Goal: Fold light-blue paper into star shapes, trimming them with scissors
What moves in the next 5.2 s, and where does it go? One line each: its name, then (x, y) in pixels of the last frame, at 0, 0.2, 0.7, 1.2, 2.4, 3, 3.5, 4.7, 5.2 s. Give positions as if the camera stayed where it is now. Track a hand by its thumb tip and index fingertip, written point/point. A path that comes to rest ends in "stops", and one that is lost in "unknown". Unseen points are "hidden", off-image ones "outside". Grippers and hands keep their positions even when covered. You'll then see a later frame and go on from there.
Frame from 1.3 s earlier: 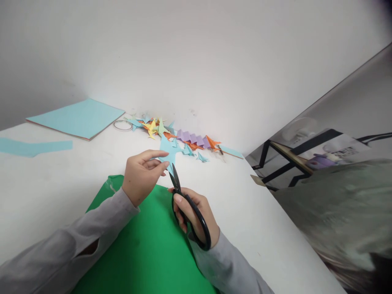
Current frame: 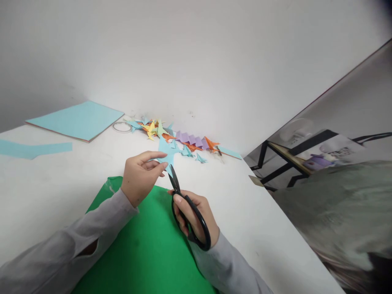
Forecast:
light-blue folded paper star: (168, 154) (167, 154) (167, 154) (168, 154) (167, 155) (168, 156) (167, 156) (170, 159) (173, 162)
right hand: (173, 194)/(166, 196) (173, 194)/(166, 195) (172, 194)/(166, 196) (171, 196)/(165, 195) (170, 198)/(166, 197) (169, 202)/(166, 199) (169, 202)/(167, 201) (169, 206)/(169, 204) (170, 208)/(169, 201)

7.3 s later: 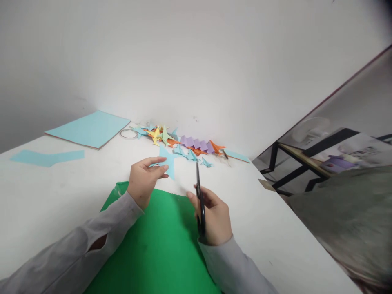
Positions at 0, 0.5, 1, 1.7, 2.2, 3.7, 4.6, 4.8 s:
light-blue folded paper star: (168, 160) (177, 176) (179, 178) (190, 183) (182, 182) (193, 186) stops
black scissors: (200, 200) (210, 182) (214, 187) (221, 192) stops
left hand: (171, 164)/(166, 159) (178, 183)/(174, 173) (181, 184)/(177, 173) (193, 199)/(188, 186) (184, 182)/(181, 184) (186, 195)/(183, 184) stops
right hand: (187, 192)/(190, 187) (205, 188)/(210, 182) (202, 181)/(201, 179) (193, 187)/(191, 192) (189, 188)/(192, 190) stops

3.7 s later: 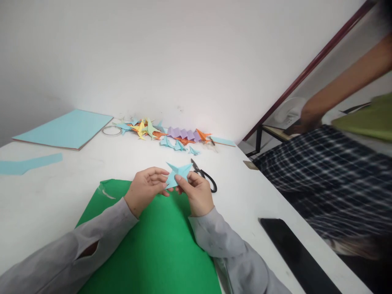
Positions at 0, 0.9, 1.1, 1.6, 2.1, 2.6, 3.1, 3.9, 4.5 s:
right hand: (175, 176)/(176, 181) (175, 175)/(176, 180) (175, 175)/(176, 180) (175, 176)/(177, 180) (176, 175)/(178, 179) (175, 177)/(175, 180) (174, 177)/(175, 178) (171, 184)/(174, 181) (172, 179)/(176, 182)

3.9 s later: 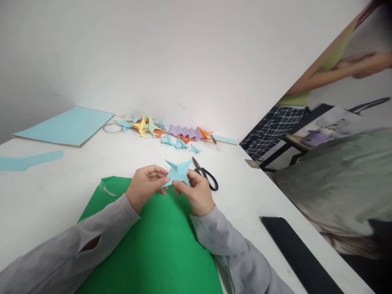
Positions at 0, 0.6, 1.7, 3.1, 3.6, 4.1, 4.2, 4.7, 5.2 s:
left hand: (175, 179)/(167, 175) (171, 179)/(170, 174) (173, 180)/(173, 180) (176, 181)/(164, 178) (176, 181)/(163, 180) (175, 180)/(161, 179) (174, 178)/(161, 180) (172, 178)/(161, 178) (177, 185)/(163, 176)
right hand: (172, 181)/(175, 179) (174, 177)/(177, 180) (174, 177)/(177, 182) (171, 185)/(176, 186) (170, 185)/(175, 186) (170, 186)/(176, 186) (170, 186)/(176, 186) (171, 186)/(174, 185) (170, 185)/(177, 188)

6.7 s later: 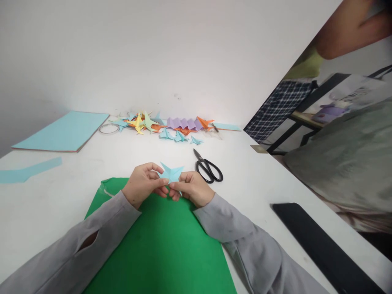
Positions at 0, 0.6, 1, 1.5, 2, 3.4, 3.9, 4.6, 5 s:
light-blue folded paper star: (171, 175) (173, 173) (173, 172) (171, 172) (171, 174) (173, 172) (175, 170) stops
left hand: (176, 183)/(163, 173) (172, 181)/(165, 171) (170, 176)/(166, 169) (174, 181)/(164, 171) (175, 185)/(163, 172) (167, 172)/(165, 170) (173, 180)/(168, 178) (172, 181)/(172, 177) (170, 181)/(171, 182)
right hand: (168, 186)/(172, 191) (173, 182)/(178, 186) (173, 182)/(178, 186) (169, 182)/(175, 186) (166, 185)/(172, 189) (172, 174)/(176, 180) (171, 176)/(180, 180) (173, 177)/(183, 179) (173, 175)/(178, 177)

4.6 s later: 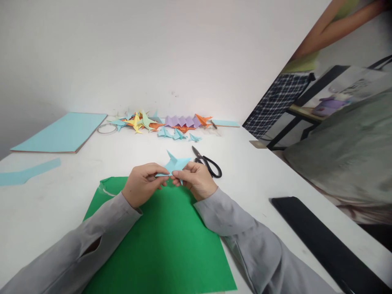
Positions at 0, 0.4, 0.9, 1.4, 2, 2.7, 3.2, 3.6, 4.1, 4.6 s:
left hand: (170, 178)/(171, 174) (169, 178)/(170, 178) (169, 178)/(168, 178) (168, 180)/(167, 182) (168, 175)/(164, 177) stops
right hand: (171, 174)/(182, 175) (172, 172)/(177, 173) (170, 176)/(173, 174) (169, 179)/(175, 174) (169, 180)/(174, 177) (168, 182)/(181, 177) (170, 180)/(179, 177) (168, 180)/(184, 180) (169, 178)/(176, 177) (169, 179)/(174, 179)

